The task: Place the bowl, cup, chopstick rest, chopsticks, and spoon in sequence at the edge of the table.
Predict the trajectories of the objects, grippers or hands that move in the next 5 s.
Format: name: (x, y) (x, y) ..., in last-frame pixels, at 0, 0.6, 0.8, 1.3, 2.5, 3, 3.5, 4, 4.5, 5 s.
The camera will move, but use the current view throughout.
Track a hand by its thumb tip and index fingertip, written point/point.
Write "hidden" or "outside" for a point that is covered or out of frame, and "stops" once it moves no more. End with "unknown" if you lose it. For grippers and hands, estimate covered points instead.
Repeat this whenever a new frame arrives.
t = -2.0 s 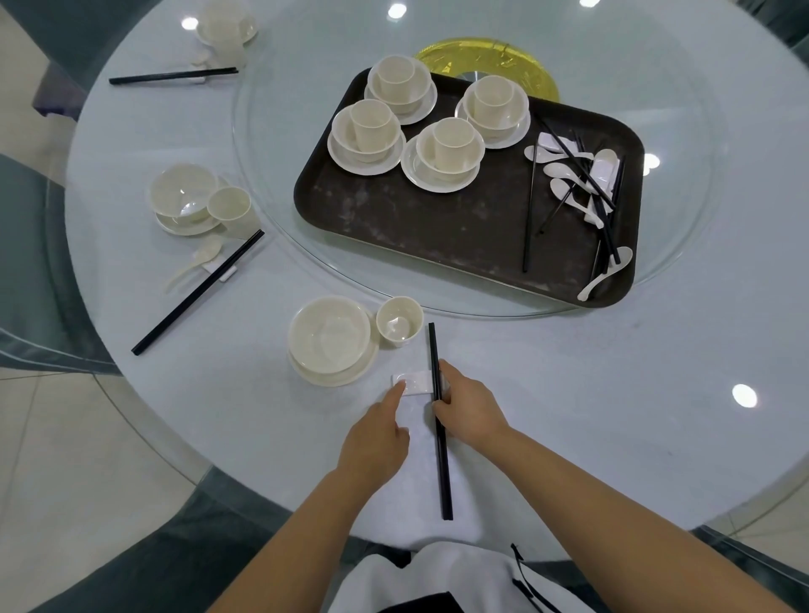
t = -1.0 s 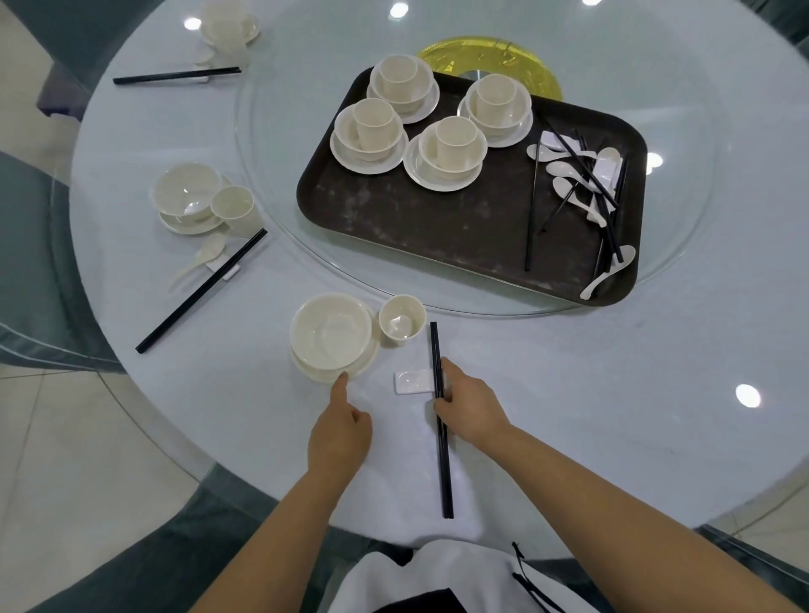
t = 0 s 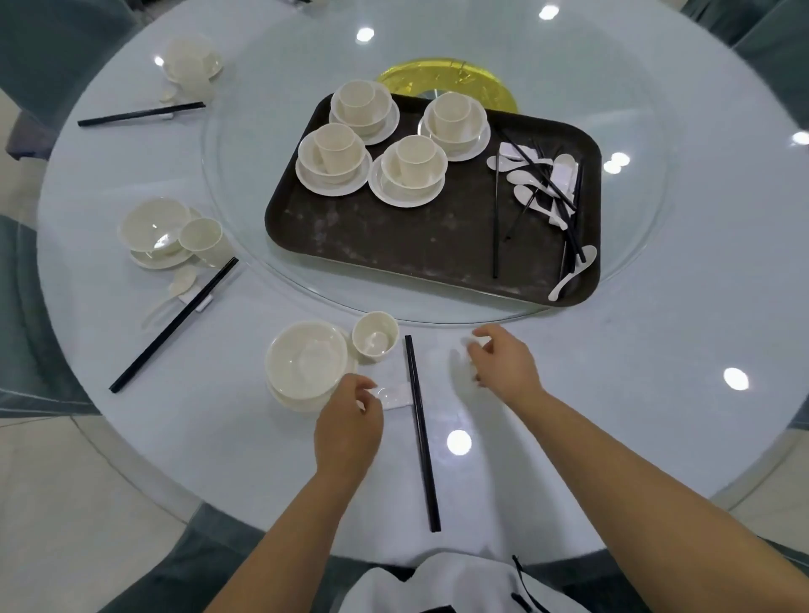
white ceramic spoon: (575, 272) (584, 264) (585, 265) (526, 312) (393, 407) (394, 406) (391, 400) (391, 403) stops
left hand: (368, 394)/(375, 387) (421, 384)/(433, 374) (422, 385)/(435, 376) (432, 390)/(442, 391) (390, 419)/(404, 426) (397, 427)/(407, 442) (391, 424)/(407, 426) (387, 424)/(393, 439) (376, 422)/(383, 442) (349, 394)/(366, 416)
right hand: (471, 340)/(472, 334) (558, 289)/(565, 297) (557, 291)/(558, 302) (503, 337)/(505, 351) (413, 439)/(412, 450) (414, 429)/(408, 434) (403, 433)/(388, 425) (412, 430)/(408, 410) (444, 389)/(433, 377) (425, 323)/(444, 286)

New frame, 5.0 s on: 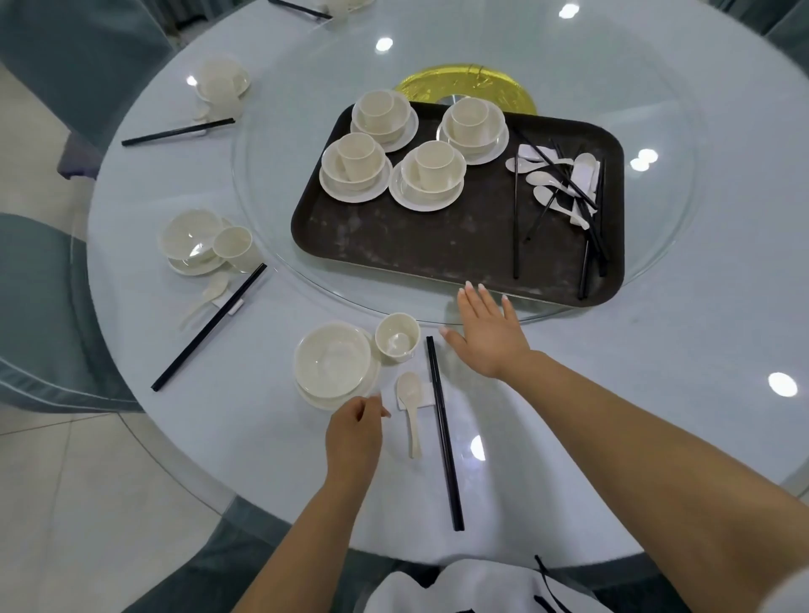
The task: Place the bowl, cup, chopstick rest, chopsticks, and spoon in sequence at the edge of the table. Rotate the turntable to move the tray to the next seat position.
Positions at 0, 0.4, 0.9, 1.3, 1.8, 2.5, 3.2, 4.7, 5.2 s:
dark brown serving tray: (463, 205) (466, 203) (485, 194) (509, 190) (529, 184) stops
left hand: (370, 394)/(387, 415) (374, 367)/(389, 387) (386, 369)/(399, 390) (390, 370)/(404, 394) (406, 369)/(420, 391) (446, 435)/(460, 455) outside outside outside
right hand: (444, 325)/(462, 288) (456, 324)/(471, 285) (504, 323)/(510, 280) (517, 310)/(516, 265) (501, 316)/(501, 274) (524, 396)/(523, 358) (726, 610)/(695, 557) outside outside

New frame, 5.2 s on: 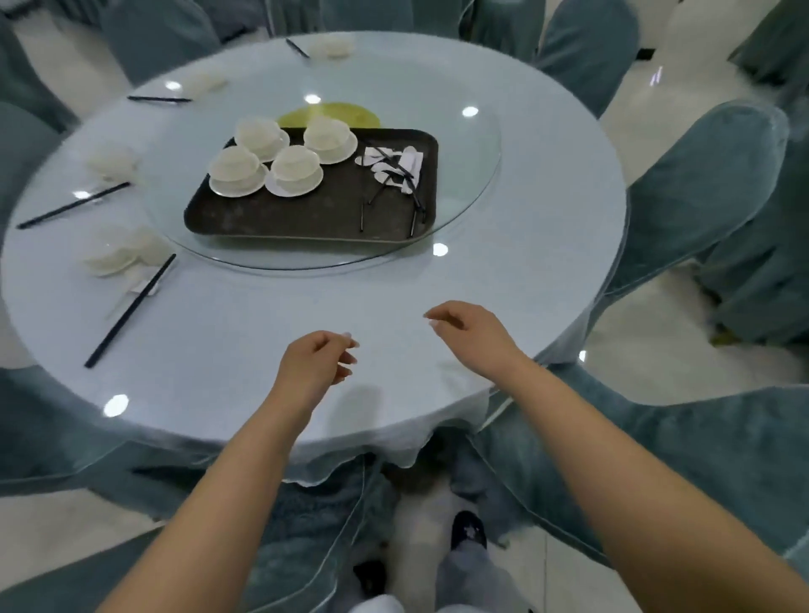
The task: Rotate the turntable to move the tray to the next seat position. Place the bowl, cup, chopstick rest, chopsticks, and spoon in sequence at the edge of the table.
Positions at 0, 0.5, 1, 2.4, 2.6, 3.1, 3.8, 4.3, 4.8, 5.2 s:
small white plate: (295, 179) (295, 179) (295, 179) (297, 192) (295, 195) (280, 259) (266, 313) (266, 311) (269, 313) (268, 305)
white bowl: (296, 168) (296, 168) (296, 168) (304, 179) (301, 181) (285, 245) (271, 302) (266, 302) (270, 308) (266, 302)
small white cup: (293, 161) (293, 161) (293, 161) (303, 169) (298, 170) (282, 233) (269, 289) (263, 290) (259, 284) (309, 264)
left hand: (343, 332)/(357, 345) (350, 312)/(362, 322) (308, 233)/(309, 238) (278, 207)/(282, 205) (275, 211)/(277, 212) (259, 274)/(260, 275) (253, 330)/(236, 325) (264, 334)/(242, 312) (284, 327)/(235, 322) (293, 310)/(226, 305)
right hand: (434, 319)/(424, 315) (430, 274)/(420, 274) (388, 213)/(383, 220) (310, 191)/(328, 166) (315, 180)/(331, 169) (309, 237)/(307, 241) (299, 297)/(297, 300) (287, 298)/(281, 260) (258, 299)/(251, 256) (301, 280)/(306, 238)

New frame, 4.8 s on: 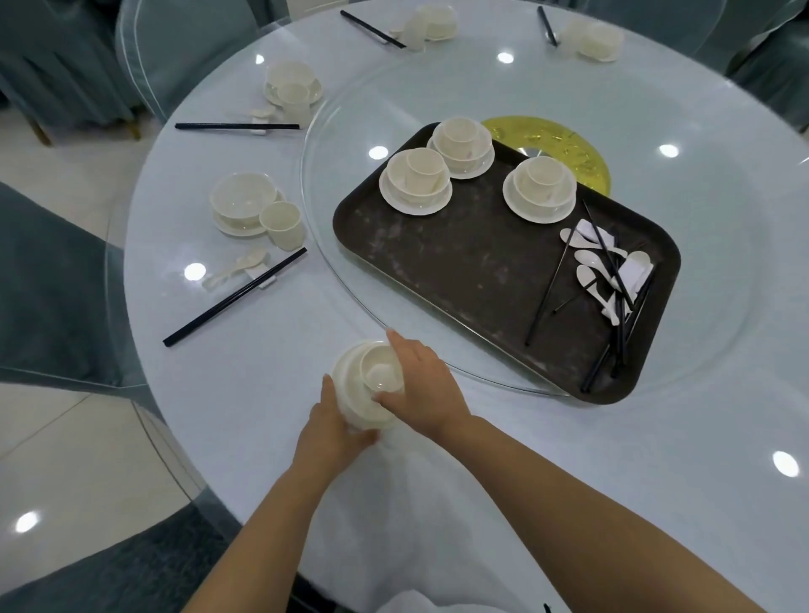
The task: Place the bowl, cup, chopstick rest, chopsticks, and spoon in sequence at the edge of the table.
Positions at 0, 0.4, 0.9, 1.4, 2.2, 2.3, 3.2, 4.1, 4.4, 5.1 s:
small white cup: (383, 370) (454, 381) stops
white rectangular chopstick rest: hidden hidden hidden hidden (633, 307) (633, 307) (623, 304) (599, 315) (600, 329) (576, 377)
left hand: (382, 427)/(332, 378) (404, 414)/(333, 357) (398, 408)/(323, 356) (394, 404)/(324, 363) (473, 347)/(466, 330) (487, 343)/(478, 327) (551, 335)/(542, 324) (543, 349)/(535, 337) (541, 359)/(536, 352) (537, 414)/(537, 413)
right hand: (373, 391)/(390, 326) (434, 398)/(465, 338) (436, 396)/(464, 341) (437, 409)/(468, 347) (600, 343)/(596, 334) (619, 335)/(614, 329) (617, 301)/(628, 298) (595, 328)/(610, 316) (593, 337)/(617, 337) (580, 390)/(597, 389)

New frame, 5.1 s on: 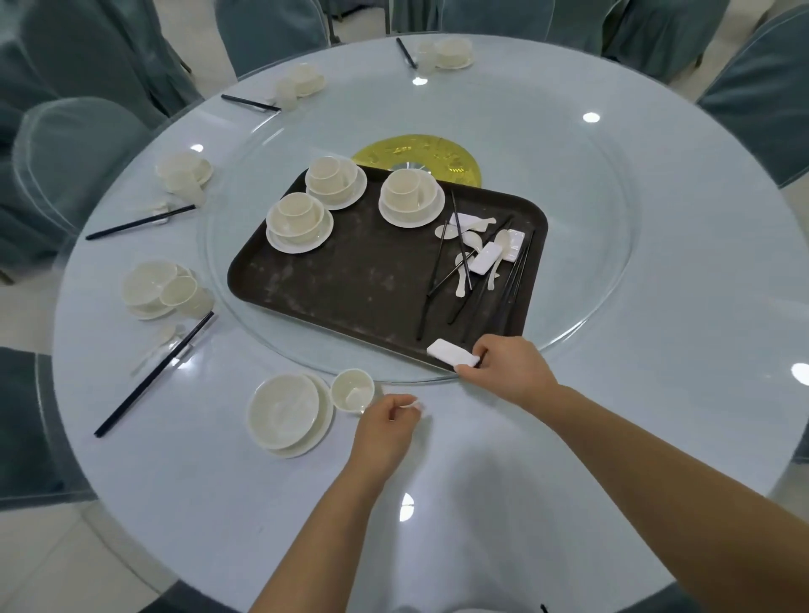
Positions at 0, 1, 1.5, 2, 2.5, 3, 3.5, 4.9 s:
white rectangular chopstick rest: (453, 355) (366, 451) (359, 447) (361, 447) (373, 447) (373, 447) hidden (361, 449)
white ceramic spoon: (463, 272) (463, 272) (463, 272) (463, 272) (463, 272) (463, 271) (450, 306) (341, 467)
left hand: (416, 398)/(418, 397) (345, 465)/(352, 460) (338, 460)/(345, 469) (332, 450)/(334, 450) (369, 362)/(377, 375) (405, 353)/(411, 362) (410, 358)/(421, 364) (345, 488)/(357, 497)
right hand: (460, 365)/(477, 360) (391, 457)/(393, 451) (383, 448)/(388, 446) (390, 429)/(397, 443) (467, 325)/(459, 341) (459, 285)/(448, 302) (453, 316)/(441, 328) (381, 450)/(376, 426)

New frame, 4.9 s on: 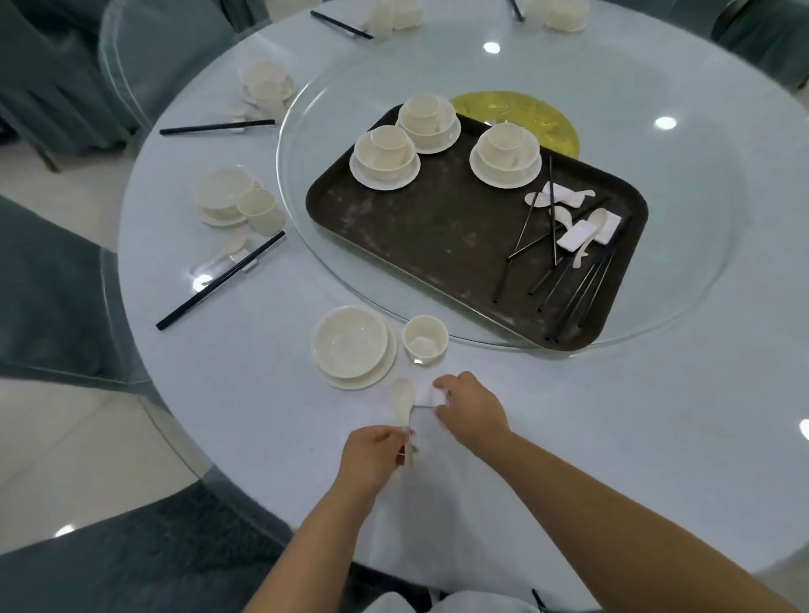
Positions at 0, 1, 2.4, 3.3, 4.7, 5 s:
white rectangular chopstick rest: (423, 396) (428, 396) (433, 394) (444, 391) hidden hidden
white ceramic spoon: (403, 408) (409, 400) (421, 387) (519, 378) (519, 378) hidden
pair of black chopsticks: (570, 297) (570, 297) (570, 297) (570, 297) (526, 338) (482, 375)
left hand: (405, 428)/(415, 439) (402, 423)/(415, 438) (402, 402)/(398, 422) (448, 319)/(449, 340) (499, 349)/(500, 359) (493, 361)/(502, 368)
right hand: (439, 401)/(435, 378) (440, 399)/(434, 378) (445, 403)/(439, 378) (551, 305)/(550, 316) (514, 364)/(511, 372) (489, 422)/(480, 424)

